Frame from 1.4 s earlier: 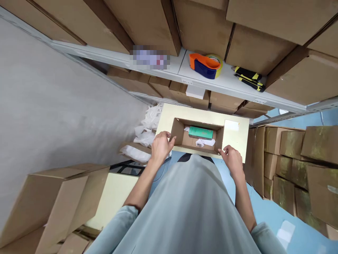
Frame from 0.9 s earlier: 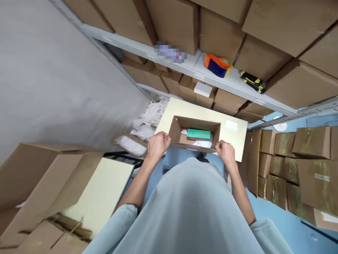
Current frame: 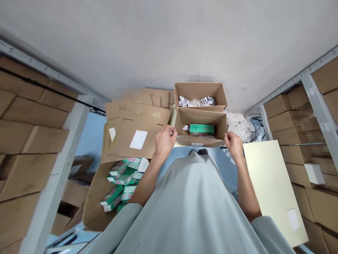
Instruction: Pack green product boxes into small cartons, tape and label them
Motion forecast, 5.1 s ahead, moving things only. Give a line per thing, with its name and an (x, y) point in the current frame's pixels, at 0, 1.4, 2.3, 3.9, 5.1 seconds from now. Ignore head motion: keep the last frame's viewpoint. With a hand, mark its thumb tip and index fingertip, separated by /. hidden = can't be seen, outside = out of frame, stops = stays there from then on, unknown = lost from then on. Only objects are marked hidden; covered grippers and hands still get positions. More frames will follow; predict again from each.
small brown cardboard carton: (201, 128) (198, 121) (198, 121) (197, 127) outside
crumpled paper wad: hidden (212, 103) (209, 125) stops
crumpled paper wad: hidden (206, 97) (201, 100) (238, 251) (238, 251)
left hand: (174, 131)/(174, 132) (182, 111)/(184, 107) (182, 111)/(183, 108) unknown
right hand: (225, 135)/(226, 140) (213, 96)/(213, 96) (201, 103)/(200, 99) (220, 130)/(221, 132) outside

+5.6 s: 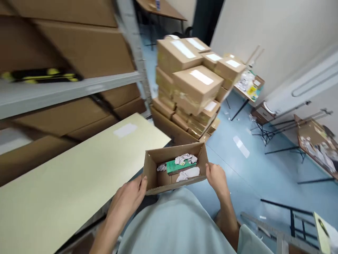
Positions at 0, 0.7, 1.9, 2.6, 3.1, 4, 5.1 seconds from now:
small brown cardboard carton: (175, 168) (52, 182) (55, 182) (65, 179) (50, 186) outside outside
left hand: (144, 179)/(144, 189) outside (33, 203)/(23, 209) (7, 203)/(2, 207) outside outside unknown
right hand: (208, 164)/(206, 170) (92, 159)/(103, 153) (45, 141)/(58, 146) unknown

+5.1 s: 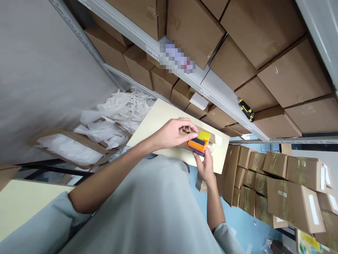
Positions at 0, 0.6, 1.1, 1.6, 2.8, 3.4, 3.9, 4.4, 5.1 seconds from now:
small brown cardboard carton: (196, 135) (196, 135) (196, 135) (196, 135) (196, 135) (196, 135) (195, 139) (192, 139) (189, 139)
orange and blue tape dispenser: (200, 143) (207, 153) (199, 163) (198, 152) (193, 137) (193, 138) (191, 140) (220, 150) (225, 154)
left hand: (199, 135)/(197, 134) (197, 155)/(203, 157) unknown
right hand: (193, 153)/(195, 147) (203, 162)/(202, 159) (197, 166)/(194, 163) (198, 164)/(199, 161) (189, 137)/(200, 140) (187, 139)/(197, 142) (186, 141)/(194, 143) (218, 152)/(225, 157) (223, 156)/(227, 159)

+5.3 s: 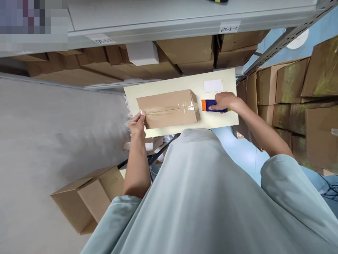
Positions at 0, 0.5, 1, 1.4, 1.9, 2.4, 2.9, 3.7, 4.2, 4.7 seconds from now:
small brown cardboard carton: (168, 109) (167, 109) (167, 109) (167, 109) (167, 107) (174, 108) (171, 108) (172, 109) (166, 104) (153, 103)
orange and blue tape dispenser: (215, 106) (207, 107) outside outside outside stops
left hand: (145, 111)/(142, 111) (142, 109)/(136, 106) (116, 52)/outside (118, 37)/outside (126, 114)/(128, 110) (149, 108)/(149, 109) (160, 105)/(142, 97) (148, 100)/(135, 97) (129, 104)/(137, 105) (122, 115)/(129, 113)
right hand: (208, 110)/(218, 108) (203, 111)/(209, 112) (90, 20)/outside outside (177, 106)/(186, 95) (183, 100)/(188, 94) (170, 104)/(186, 91) (191, 92)/(194, 92) (184, 95)/(190, 101) (173, 111)/(181, 105)

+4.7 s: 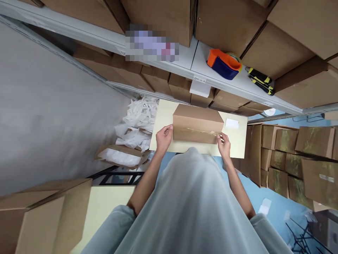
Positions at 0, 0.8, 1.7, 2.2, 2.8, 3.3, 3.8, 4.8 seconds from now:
small brown cardboard carton: (197, 124) (192, 130) stops
orange and blue tape dispenser: (224, 64) (224, 64) (222, 76) (228, 149) (231, 168) (230, 173) (228, 171) (222, 145)
left hand: (172, 126)/(174, 125) (162, 134)/(166, 130) (199, 130)/(203, 122) (228, 161)/(225, 156) (228, 173)/(224, 164) (222, 186)/(220, 182) (217, 182)/(215, 180) (200, 142)/(200, 143)
right hand: (218, 135)/(218, 132) (214, 146)/(214, 142) (223, 88)/(226, 79) (231, 162)/(224, 153) (227, 174)/(224, 167) (230, 176)/(228, 175) (228, 179)/(227, 175) (221, 152)/(221, 147)

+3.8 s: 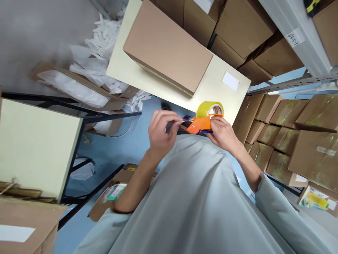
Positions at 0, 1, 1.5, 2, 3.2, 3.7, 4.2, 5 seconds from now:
small brown cardboard carton: (168, 48) (168, 48) (166, 47) (183, 55) hidden (188, 56) (185, 62) (180, 69)
orange and blue tape dispenser: (204, 119) (209, 105) (211, 107) (187, 114) (209, 104) (217, 95) (194, 98) (220, 109)
left hand: (181, 121)/(181, 122) (179, 85)/(180, 89) (194, 74)/(186, 74) (185, 81)/(174, 73) unknown
right hand: (203, 132)/(203, 129) (205, 111)/(208, 107) (206, 113)/(208, 111) (190, 119)/(187, 119) (208, 110)/(209, 105) (215, 102)/(216, 99) (199, 103)/(195, 102) (220, 115)/(218, 112)

